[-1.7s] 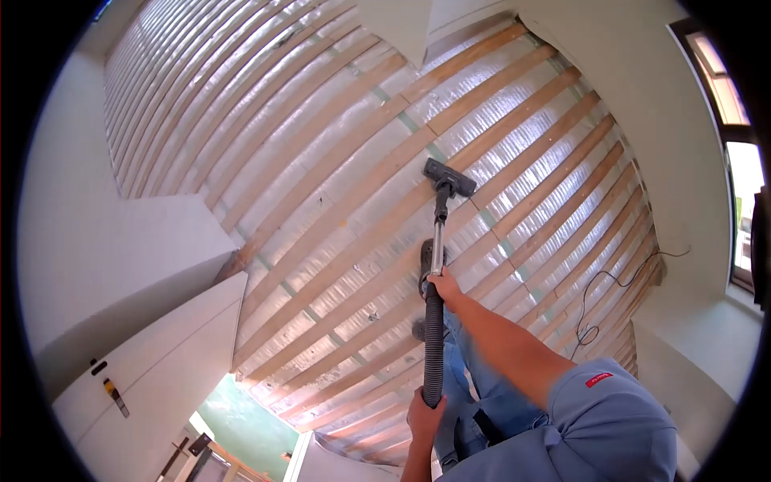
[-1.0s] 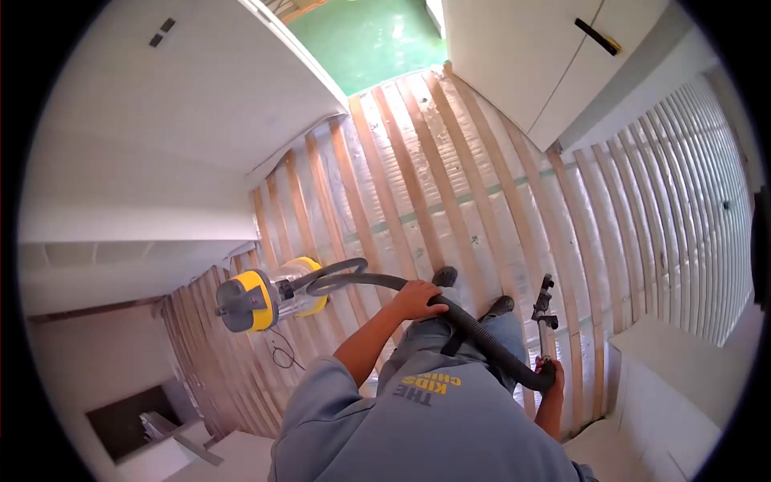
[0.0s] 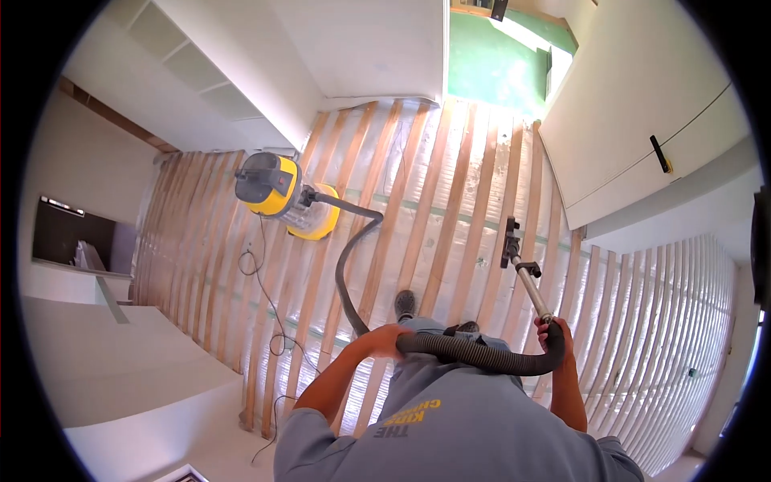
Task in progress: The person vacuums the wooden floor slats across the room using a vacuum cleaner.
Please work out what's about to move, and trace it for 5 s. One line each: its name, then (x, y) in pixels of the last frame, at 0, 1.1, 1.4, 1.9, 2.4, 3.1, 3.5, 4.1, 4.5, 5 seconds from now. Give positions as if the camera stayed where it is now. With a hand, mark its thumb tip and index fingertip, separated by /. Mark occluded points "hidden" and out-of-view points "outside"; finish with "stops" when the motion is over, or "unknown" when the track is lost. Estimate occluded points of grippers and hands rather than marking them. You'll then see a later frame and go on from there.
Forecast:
vacuum wand with floor nozzle and hose: (528, 280) (569, 36) (629, 94) (539, 122) (501, 156) (584, 114) (579, 162) (497, 150) (431, 284) (401, 353)
left hand: (401, 360)/(410, 346) (355, 339)/(357, 320) (384, 342)/(400, 314) (450, 347)/(458, 330) (436, 352)/(440, 341) (444, 294)/(436, 275) (494, 269)/(482, 239) (359, 294)/(353, 289) (280, 203)/(277, 196) (260, 178)/(261, 171)
right hand: (555, 317)/(541, 318) (489, 177)/(491, 188) (584, 241)/(570, 249) (540, 220)/(534, 225) (502, 274)/(508, 270) (505, 185)/(498, 180) (634, 88)/(603, 97) (545, 239)/(554, 232) (424, 343)/(429, 346) (347, 400)/(345, 406)

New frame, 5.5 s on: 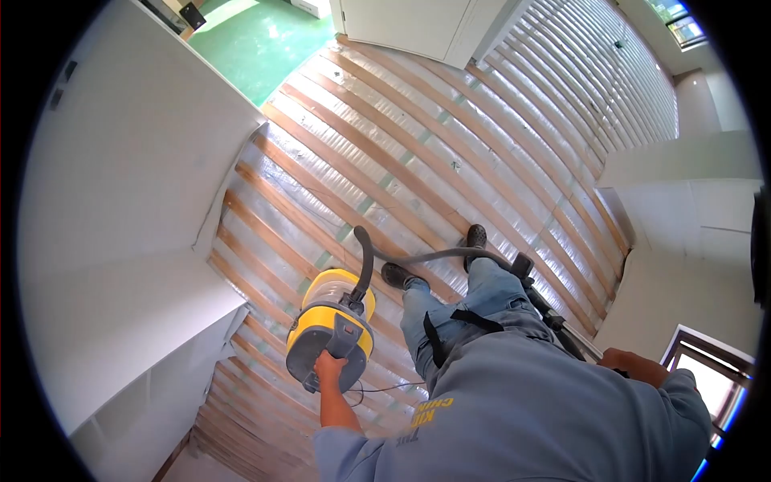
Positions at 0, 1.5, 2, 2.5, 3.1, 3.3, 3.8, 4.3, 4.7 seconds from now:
vacuum wand with floor nozzle and hose: (557, 325) (588, 329) (593, 238) (608, 223) (588, 226) (583, 191) (599, 157) (593, 100) (582, 86)
yellow and grey vacuum canister: (331, 328) (375, 229) (396, 203) (400, 201) (422, 174) stops
white door with black handle: (410, 24) (410, 24) (410, 24) (410, 24) (410, 24) (410, 24) outside outside outside
left hand: (346, 362)/(330, 355) (394, 239)/(386, 224) (427, 198)/(416, 179) (452, 196)/(431, 190) (506, 46)/(496, 39) outside outside outside outside
right hand: (598, 371)/(604, 371) (587, 379)/(588, 383) (613, 287)/(614, 293) (625, 268)/(628, 271) (609, 272)/(610, 281) (609, 237)/(612, 249) (607, 181)/(611, 196) (611, 124)/(613, 130) (611, 110)/(614, 114)

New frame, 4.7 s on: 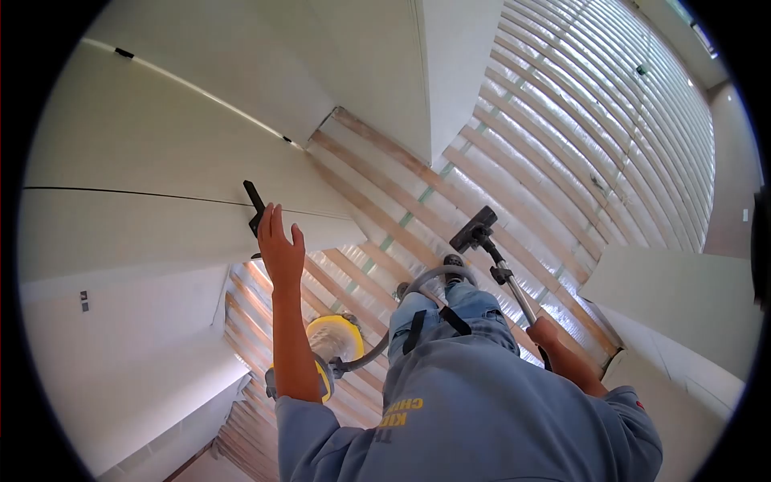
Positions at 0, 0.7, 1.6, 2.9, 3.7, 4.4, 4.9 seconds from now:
vacuum wand with floor nozzle and hose: (507, 280) (481, 276) (393, 200) (353, 135) (385, 156) (407, 197) (334, 167)
white door with black handle: (181, 181) (166, 212) (223, 182) stops
left hand: (292, 228)/(279, 209) (221, 265)/(199, 258) (388, 291)/(372, 302) (391, 263)/(378, 280) (389, 265)/(373, 277) (390, 270)/(376, 283) (393, 267)/(381, 283)
right hand: (529, 330)/(536, 330) (516, 322)/(525, 320) (407, 213)/(420, 222) (365, 141)/(378, 147) (397, 167)/(410, 176) (418, 216)/(431, 219) (350, 176)/(360, 176)

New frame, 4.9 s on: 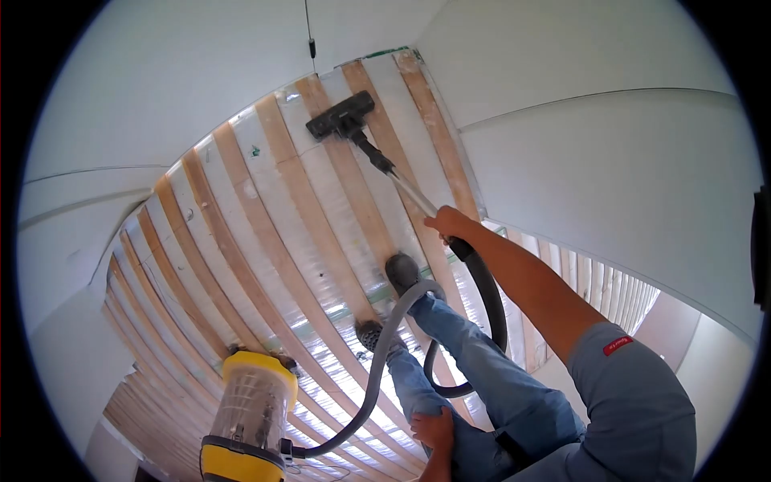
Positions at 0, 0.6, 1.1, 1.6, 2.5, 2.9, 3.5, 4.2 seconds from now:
vacuum wand with floor nozzle and hose: (395, 177) (442, 243) (454, 298) (479, 281) (518, 340) (521, 310) (523, 368) (528, 316)
left hand: (443, 408)/(414, 417) (437, 412)/(406, 419) (418, 432)/(389, 431) (429, 438)/(402, 439) (459, 440)/(438, 443) (462, 440)/(441, 442) (464, 439)/(444, 441) (462, 444)/(442, 448)
right hand: (423, 222)/(440, 233) (479, 302)/(487, 303) (475, 357)/(481, 356) (494, 335)/(498, 329) (523, 385)/(525, 382) (519, 354)/(520, 352) (523, 408)/(526, 409) (530, 363)/(532, 362)

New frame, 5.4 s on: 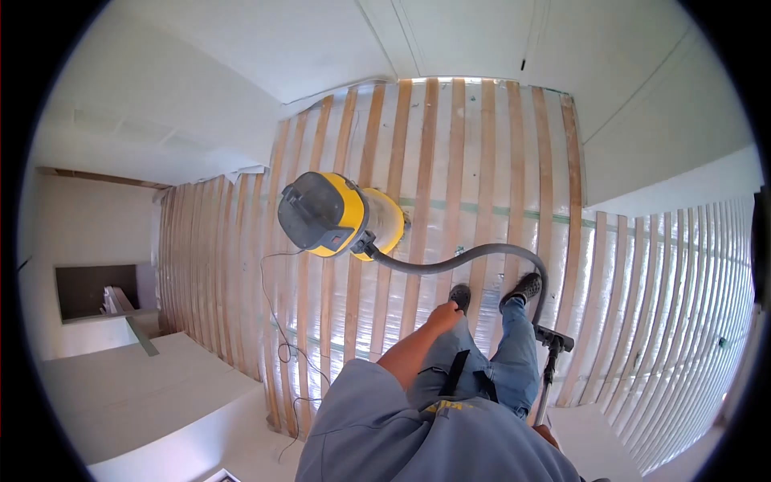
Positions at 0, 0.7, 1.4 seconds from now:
vacuum wand with floor nozzle and hose: (547, 381) (522, 423) (493, 461)
left hand: (461, 311)/(454, 310) (408, 355)/(406, 361) (439, 382)/(436, 376)
right hand: (531, 429)/(531, 431) (490, 465)/(489, 463) (463, 478)/(460, 476)

